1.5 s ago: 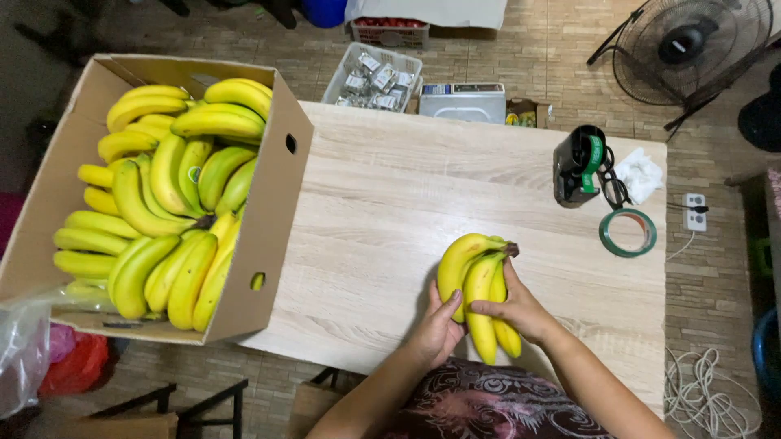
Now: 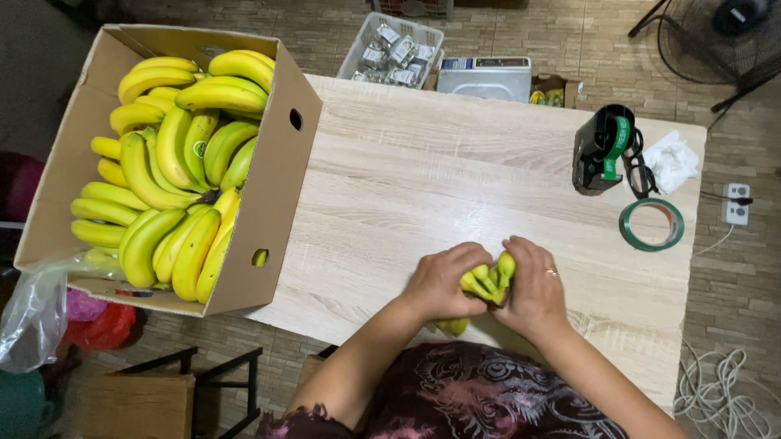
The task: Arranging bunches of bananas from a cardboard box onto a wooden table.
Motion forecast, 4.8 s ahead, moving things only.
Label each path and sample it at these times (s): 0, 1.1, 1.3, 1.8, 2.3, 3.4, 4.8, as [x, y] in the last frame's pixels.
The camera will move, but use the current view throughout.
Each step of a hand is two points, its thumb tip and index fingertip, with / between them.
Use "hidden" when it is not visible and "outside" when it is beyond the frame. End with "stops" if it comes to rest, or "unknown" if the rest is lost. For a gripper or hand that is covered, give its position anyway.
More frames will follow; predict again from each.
three-banana cluster with dark crown: [470, 293] [425, 291] [355, 279] [390, 264] [369, 212] [323, 138] [323, 138]
curved banana pair with sticker: [505, 274] [552, 314] [604, 331] [491, 292] [497, 283] [370, 144] [370, 144]
three-banana cluster with sticker: [222, 98] [222, 98] [222, 98] [222, 98] [222, 98] [213, 95] [271, 306]
left hand: [481, 303]/[494, 265] [431, 278]/[423, 240] [357, 251]/[344, 222] [408, 260]/[347, 231] [388, 217]/[350, 187] [283, 106]/[295, 77] [322, 285]/[332, 218]
right hand: [493, 288]/[504, 246] [548, 282]/[558, 268] [595, 297]/[614, 266] [483, 306]/[521, 261] [472, 308]/[521, 268] [393, 202]/[426, 178] [344, 311]/[368, 201]

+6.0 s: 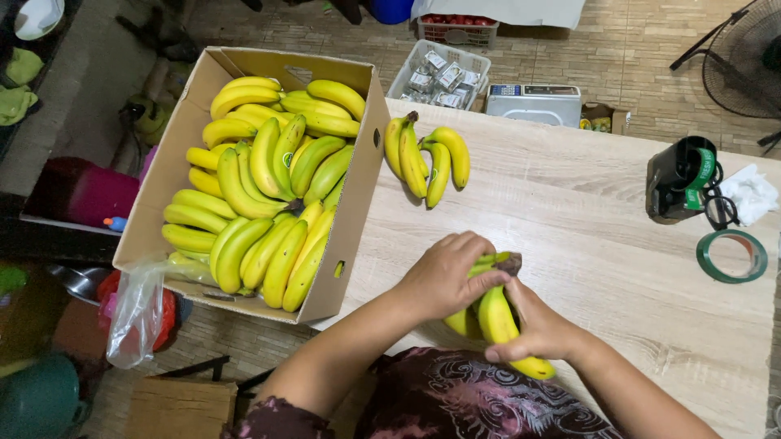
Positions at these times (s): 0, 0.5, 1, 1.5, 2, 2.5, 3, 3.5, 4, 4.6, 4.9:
three-banana cluster with sticker: [506, 327] [526, 318] [532, 272] [576, 172] [565, 159] [565, 159] [504, 154] [493, 162] stops
single yellow banana: [467, 315] [470, 335] [439, 288] [417, 255] [427, 222] [424, 241] [422, 247] [449, 251] [454, 168] [442, 156] [442, 156]
single curved banana with long stem: [455, 322] [441, 305] [430, 291] [420, 279] [425, 245] [413, 262] [405, 265] [417, 266] [386, 266] [379, 259] [379, 259]
left hand: [505, 278]/[491, 261] [507, 317]/[471, 295] [503, 316]/[469, 285] [420, 260]/[400, 258] [398, 224]/[401, 208] [391, 231]/[382, 223] [391, 210]/[395, 204] [432, 213]/[427, 208] [409, 242]/[399, 237] [396, 285]/[397, 266] [391, 297]/[398, 281]
right hand: [488, 354]/[482, 276] [541, 376]/[493, 289] [536, 308]/[502, 275] [548, 197]/[588, 155] [421, 174]/[461, 128] [537, 176]/[601, 137] [482, 184]/[536, 159] [430, 229]/[432, 207] [451, 153]/[470, 135] [304, 190]/[298, 174] [276, 192]/[258, 190]

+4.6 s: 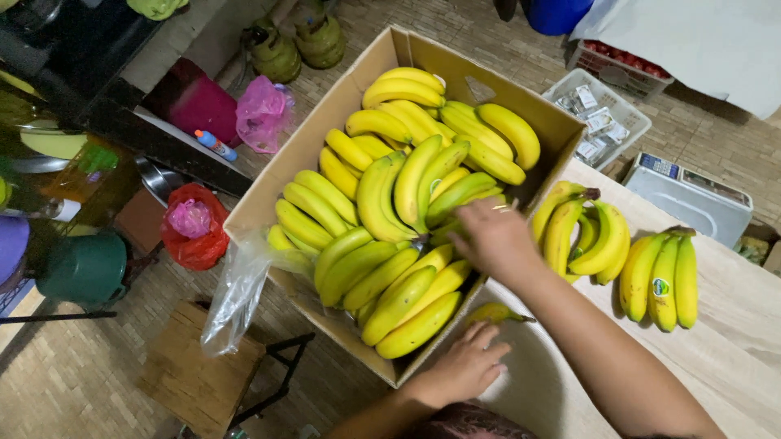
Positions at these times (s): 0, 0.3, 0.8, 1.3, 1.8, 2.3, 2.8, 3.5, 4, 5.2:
single curved banana with long stem: [491, 313] [491, 313] [491, 313] [491, 313] [491, 313] [491, 313] [491, 313] [491, 313] [560, 322] [761, 316]
greenish banana pair with sticker: [427, 180] [429, 170] [419, 190] [609, 380] outside outside outside [744, 318] [723, 321] [723, 321]
small greenish banana pair: [382, 200] [379, 198] [369, 195] [575, 287] outside outside outside [586, 418] [568, 403] [518, 312]
left hand: [503, 369]/[510, 347] [494, 381]/[507, 365] [484, 375]/[496, 363] [438, 362]/[439, 340] [670, 435]/[676, 371] outside/[690, 401] outside [585, 374]/[583, 344] [575, 349]/[559, 309] [515, 345]/[508, 284]
right hand: [452, 233]/[454, 214] [413, 215]/[393, 204] [418, 214]/[401, 193] [682, 326]/[618, 280] [717, 421]/[675, 389] outside/[700, 414] outside [749, 312]/outside [602, 403]/[631, 360] [684, 415]/[733, 406]

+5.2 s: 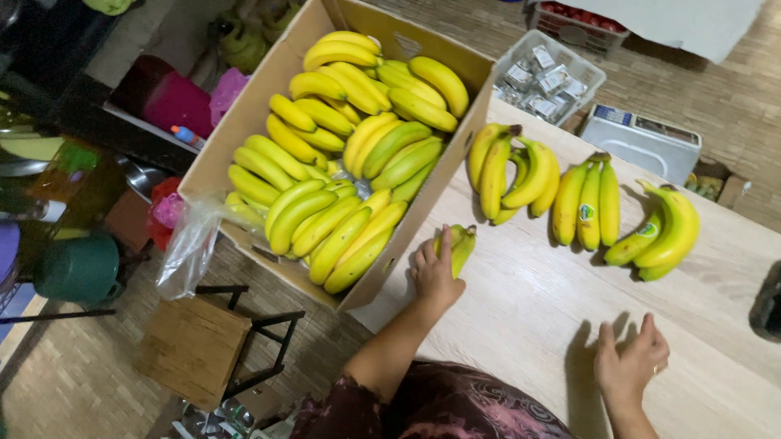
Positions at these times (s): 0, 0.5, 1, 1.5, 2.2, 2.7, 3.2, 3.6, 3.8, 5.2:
small greenish banana pair: [455, 250] [438, 255] stops
single yellow-green banana: hidden hidden hidden hidden [535, 327] [557, 378] [547, 342] [443, 247] [437, 246] [470, 290]
splayed yellow-green banana pair: [290, 205] [290, 205] [299, 201] [320, 165] [491, 288] [526, 349] [381, 325] [361, 291] [367, 289] [582, 327]
long yellow-green banana pair with sticker: [303, 218] [303, 218] [311, 216] [321, 132] [484, 352] [504, 366] [384, 361] [358, 341] [356, 340] [401, 337]
left hand: [459, 283]/[447, 227] [404, 258]/[411, 225] [287, 247]/[275, 203] [326, 162]/[299, 110] [506, 299]/[548, 255] [509, 370]/[561, 356] [385, 344]/[378, 324] [331, 305]/[319, 271] [329, 295]/[325, 254] [420, 301]/[419, 308]
right hand: [606, 326]/[651, 314] [549, 310]/[588, 288] [479, 263]/[510, 232] [332, 240]/[354, 168] [519, 322]/[512, 289] [536, 384]/[559, 351] [528, 326]/[554, 301] [436, 206]/[445, 206] [423, 233]/[449, 200] [598, 307]/[602, 296]

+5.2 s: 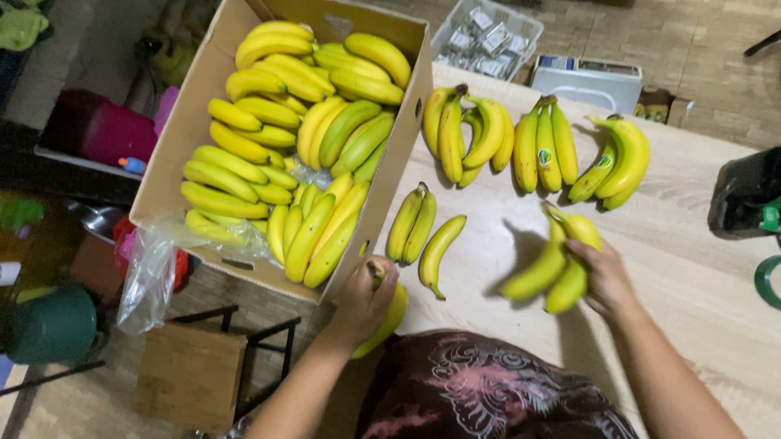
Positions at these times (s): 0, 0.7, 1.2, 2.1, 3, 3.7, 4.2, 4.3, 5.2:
single yellow-green banana: [438, 252] [438, 252] [440, 233] [426, 220] [424, 217] [422, 236] stops
splayed yellow-green banana pair: [555, 262] [517, 231] stops
long yellow-green banana pair with sticker: [383, 311] [509, 284] [588, 307] [643, 279] [628, 260] [643, 271] [654, 279] stops
large yellow banana pair with sticker: [321, 241] [321, 241] [321, 241] [321, 241] [321, 241] [337, 235] [251, 189] [248, 184] [440, 231]
large yellow banana pair: hidden hidden hidden hidden hidden [321, 230] [278, 213] [272, 211] [418, 156]
left hand: [393, 272]/[395, 279] [506, 256]/[511, 238] [447, 269]/[454, 235] [412, 244]/[417, 207] [430, 240]/[405, 205] [330, 292]/[302, 230] [266, 226]/[217, 175] [261, 220]/[215, 170] [409, 168]/[402, 135]
right hand: [566, 240]/[569, 229] [492, 295]/[500, 259] [572, 314]/[583, 295] [636, 280]/[643, 254] [607, 262]/[664, 254] unknown

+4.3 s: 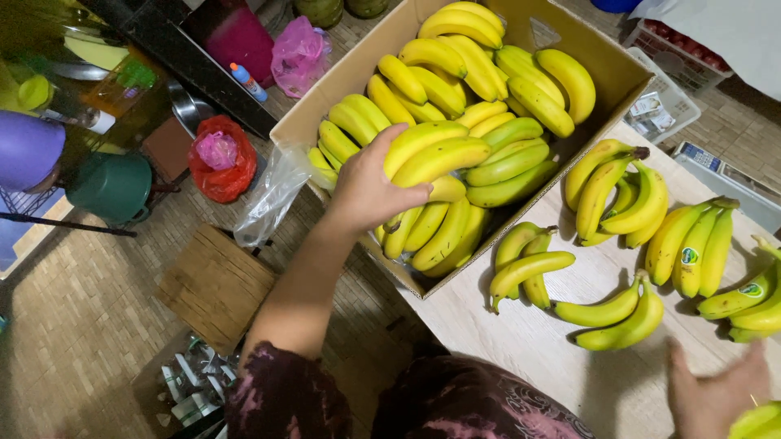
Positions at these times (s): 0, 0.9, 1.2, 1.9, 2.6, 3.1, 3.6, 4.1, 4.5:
large yellow banana pair with sticker: [434, 154] [586, 283] [622, 377] outside outside outside outside stops
large yellow banana pair: [439, 189] [601, 203] [590, 291] outside outside outside outside outside outside
left hand: [431, 193]/[403, 125] [593, 211]/[590, 174] [654, 308]/[696, 238] outside outside outside outside outside [639, 428]/[633, 405]
right hand: [668, 344]/[738, 319] [671, 234]/[592, 214] [650, 311]/[590, 300] outside outside outside outside/[739, 438] outside outside

